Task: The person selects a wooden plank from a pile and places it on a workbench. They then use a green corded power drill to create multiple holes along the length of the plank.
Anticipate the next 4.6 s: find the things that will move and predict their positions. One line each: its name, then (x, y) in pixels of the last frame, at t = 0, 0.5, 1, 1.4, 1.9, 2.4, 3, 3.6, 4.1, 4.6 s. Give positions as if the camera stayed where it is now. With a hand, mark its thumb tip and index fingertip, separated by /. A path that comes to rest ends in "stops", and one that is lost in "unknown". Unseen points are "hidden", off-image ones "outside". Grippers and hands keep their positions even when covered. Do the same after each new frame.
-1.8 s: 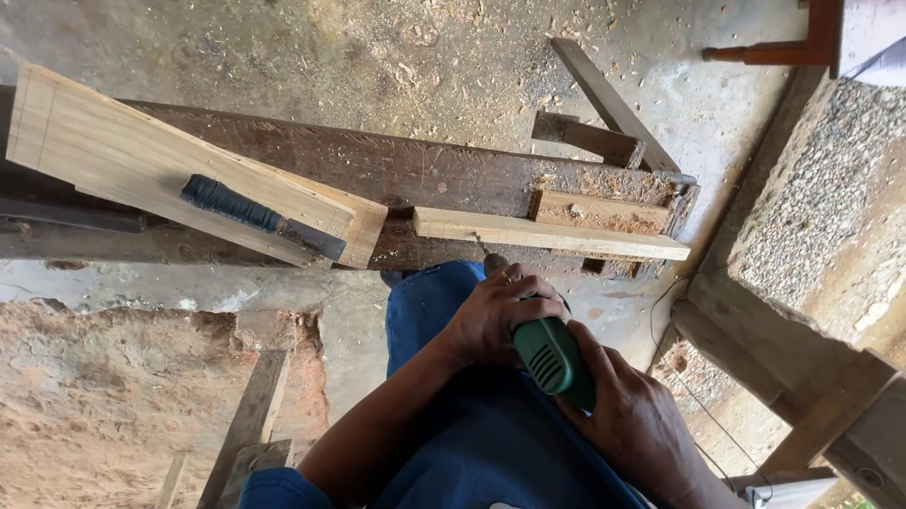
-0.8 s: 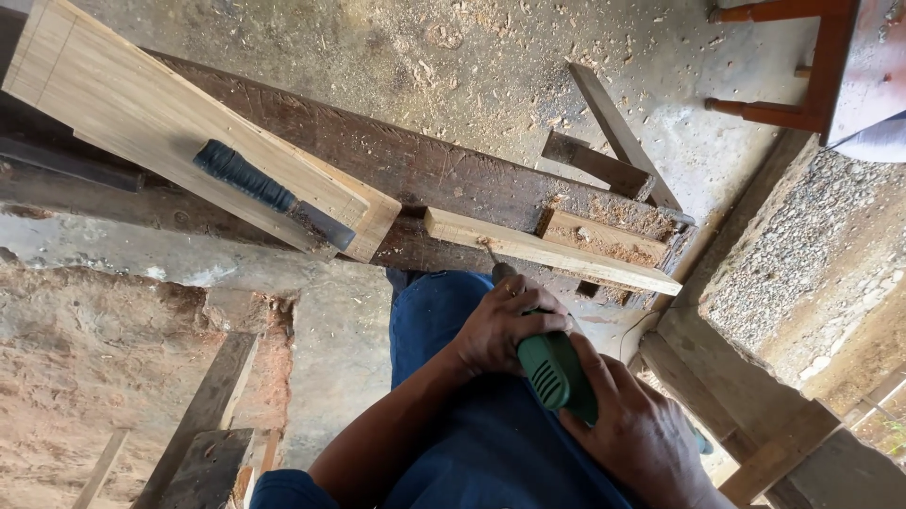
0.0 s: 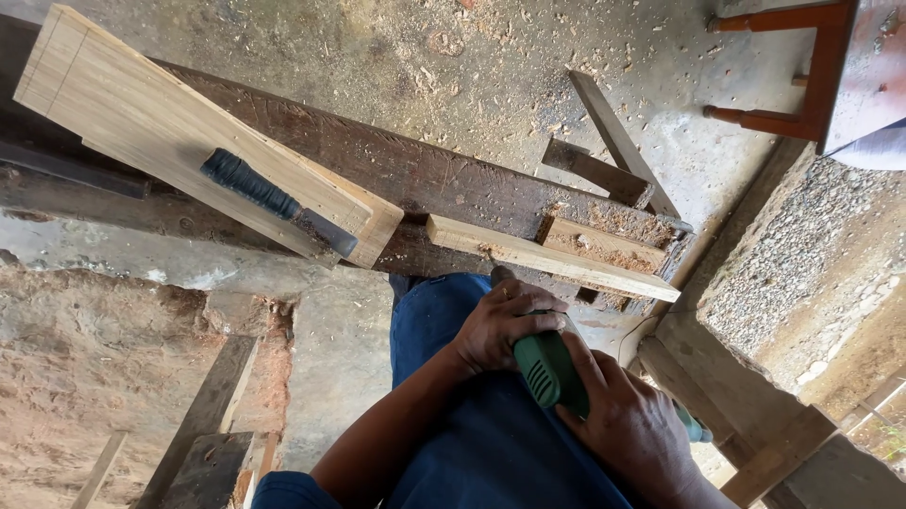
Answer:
green corded power drill: (546, 361) (546, 362) (545, 355) (536, 349) (573, 369) (663, 377) (604, 390) (599, 384) (593, 372) (590, 364)
left hand: (546, 351)/(560, 322) (547, 356)/(558, 323) (546, 348)/(556, 315) (535, 344)/(544, 315) (554, 372)/(561, 312) (461, 285)/(424, 234) (582, 358)/(603, 340) (581, 366)/(603, 336) (575, 347)/(590, 323) (572, 340)/(586, 314)
right hand: (554, 408)/(569, 325) (549, 404)/(569, 326) (552, 398)/(565, 318) (541, 390)/(554, 312) (588, 442)/(605, 362) (669, 443)/(713, 384) (643, 457)/(654, 382) (641, 445)/(649, 372) (630, 436)/(640, 360) (620, 424)/(627, 346)

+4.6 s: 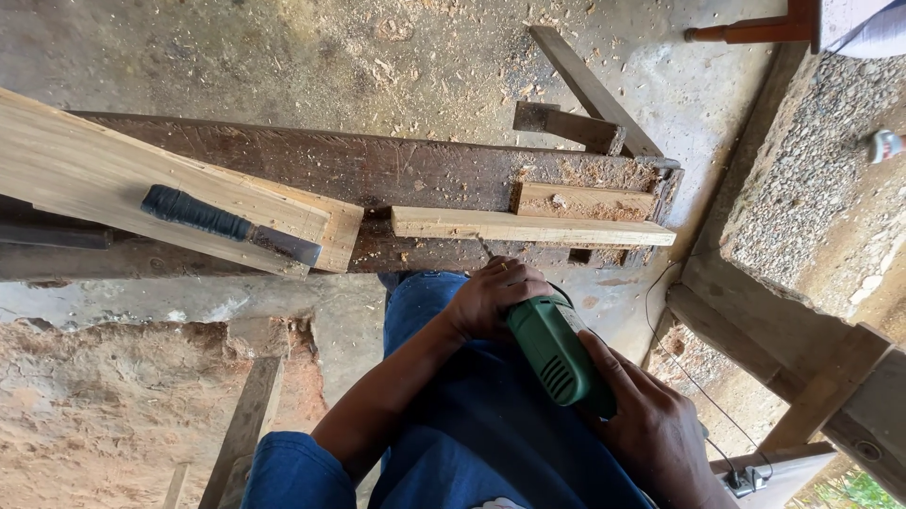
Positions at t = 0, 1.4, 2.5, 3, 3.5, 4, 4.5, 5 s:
green corded power drill: (548, 342) (555, 349) (555, 361) (552, 359) (548, 356) (548, 357) (558, 360) (608, 348)
left hand: (534, 317)/(550, 291) (553, 338)/(574, 313) (553, 339)/(572, 324) (548, 341)/(569, 324) (549, 335)/(566, 318) (547, 338)/(564, 318) (547, 342)/(569, 323) (416, 270)/(403, 226)
right hand: (572, 403)/(583, 326) (571, 398)/(578, 319) (584, 389)/(580, 332) (580, 385)/(579, 331) (583, 385)/(576, 323) (603, 401)/(572, 317) (613, 407)/(589, 341) (614, 416)/(663, 358)

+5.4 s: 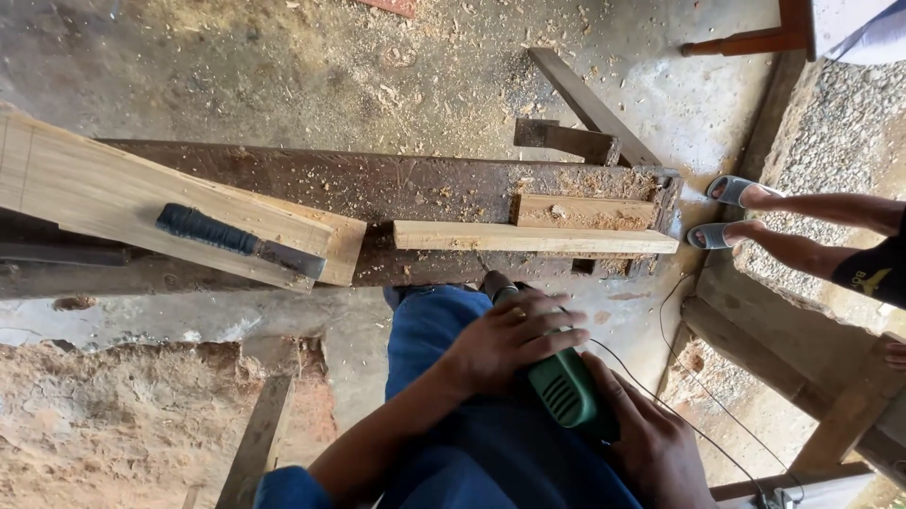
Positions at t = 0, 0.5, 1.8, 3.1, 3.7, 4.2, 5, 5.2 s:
green corded power drill: (556, 375) (555, 364) (554, 362) (555, 360) (559, 360) (560, 363) (550, 349) (553, 351)
left hand: (545, 349)/(573, 330) (556, 351)/(575, 331) (552, 346)/(571, 325) (559, 338)/(569, 322) (560, 338)/(571, 323) (562, 338)/(568, 323) (551, 328)/(558, 310) (551, 331)/(558, 312)
right hand: (599, 417)/(597, 352) (580, 417)/(587, 333) (573, 406)/(584, 329) (565, 406)/(581, 326) (567, 408)/(582, 327) (568, 409)/(577, 327) (558, 392)/(566, 312) (562, 398)/(565, 315)

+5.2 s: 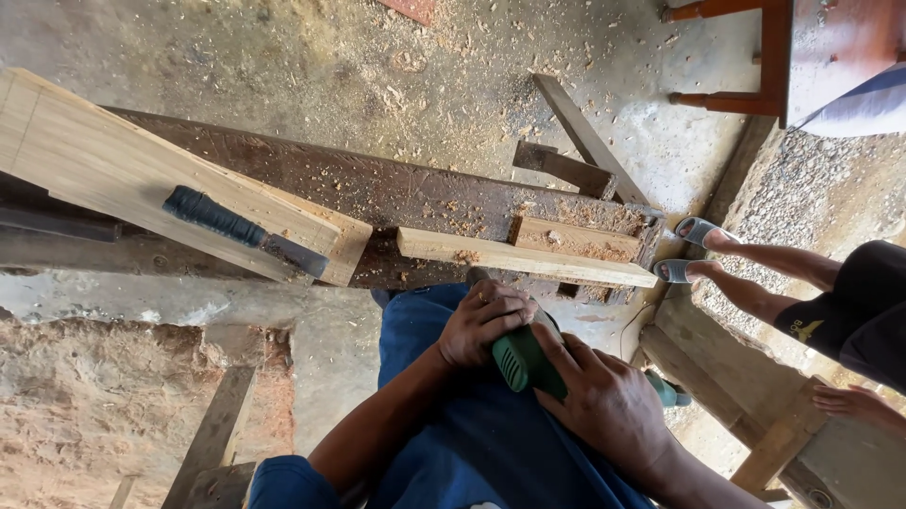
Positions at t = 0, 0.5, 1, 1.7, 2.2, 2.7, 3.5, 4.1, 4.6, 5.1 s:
green corded power drill: (527, 352) (569, 344) (592, 329) (545, 356) (546, 356) (545, 352) (537, 361) (536, 363) (532, 361) (523, 352)
left hand: (525, 333)/(530, 314) (538, 343)/(535, 287) (437, 284)/(393, 227) (538, 361)/(553, 322) (540, 355)/(555, 322) (548, 354)/(552, 317) (537, 340)/(550, 324) (537, 341)/(551, 327) (533, 337)/(544, 323) (532, 333)/(533, 313)
right hand: (537, 398)/(537, 316) (586, 410)/(605, 343) (602, 389)/(640, 327) (560, 404)/(573, 336) (561, 405)/(573, 334) (559, 399)/(567, 326) (563, 404)/(565, 337) (584, 399)/(568, 340) (567, 403)/(557, 334) (530, 394)/(544, 315)

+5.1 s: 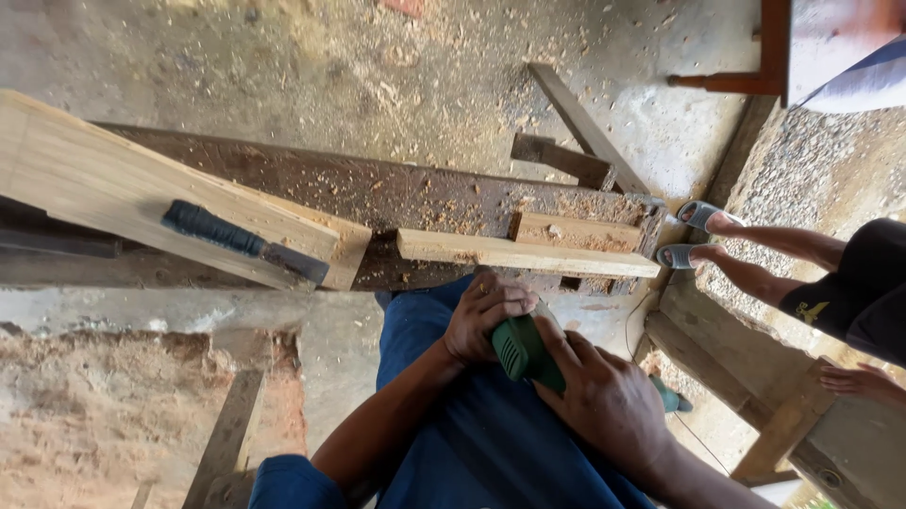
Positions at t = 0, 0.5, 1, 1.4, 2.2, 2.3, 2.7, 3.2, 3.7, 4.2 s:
green corded power drill: (524, 346) (589, 352) (629, 424) (580, 422) (631, 387) (648, 395) (698, 408) (631, 398) (583, 385) (580, 371)
left hand: (531, 327)/(530, 307) (567, 362)/(567, 311) (406, 303)/(382, 249) (436, 300)/(421, 257) (439, 267)/(437, 257) (436, 268)/(435, 259) (426, 268)/(428, 254) (601, 399)/(619, 337) (586, 361)/(600, 351) (578, 354)/(593, 329)
right hand: (533, 387)/(542, 309) (591, 413)/(622, 356) (629, 494)/(618, 462) (567, 470)/(610, 451) (614, 436)/(634, 420) (629, 439)/(651, 425) (675, 447)/(695, 443) (624, 453)/(668, 410) (623, 435)/(621, 366) (611, 417)/(616, 346)

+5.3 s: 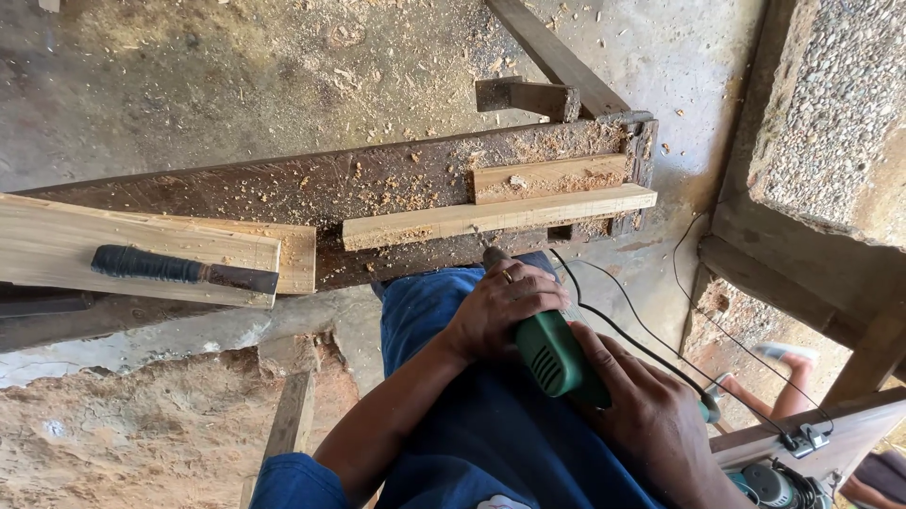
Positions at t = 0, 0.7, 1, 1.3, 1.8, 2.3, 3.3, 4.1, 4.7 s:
green corded power drill: (548, 348) (547, 345) (547, 344) (551, 345) (552, 340) (555, 344) (546, 343) (546, 342) (655, 303)
left hand: (547, 338)/(565, 301) (547, 324)/(564, 298) (546, 326)/(564, 298) (548, 329)/(564, 303) (549, 318)/(565, 300) (557, 317)/(566, 295) (547, 322)/(553, 296) (544, 319)/(553, 299) (506, 293)/(528, 230)
right hand: (579, 401)/(577, 317) (576, 397)/(574, 314) (575, 399)/(576, 320) (575, 397)/(577, 323) (570, 383)/(579, 314) (567, 387)/(576, 312) (573, 387)/(558, 312) (594, 385)/(556, 312) (653, 365)/(692, 305)

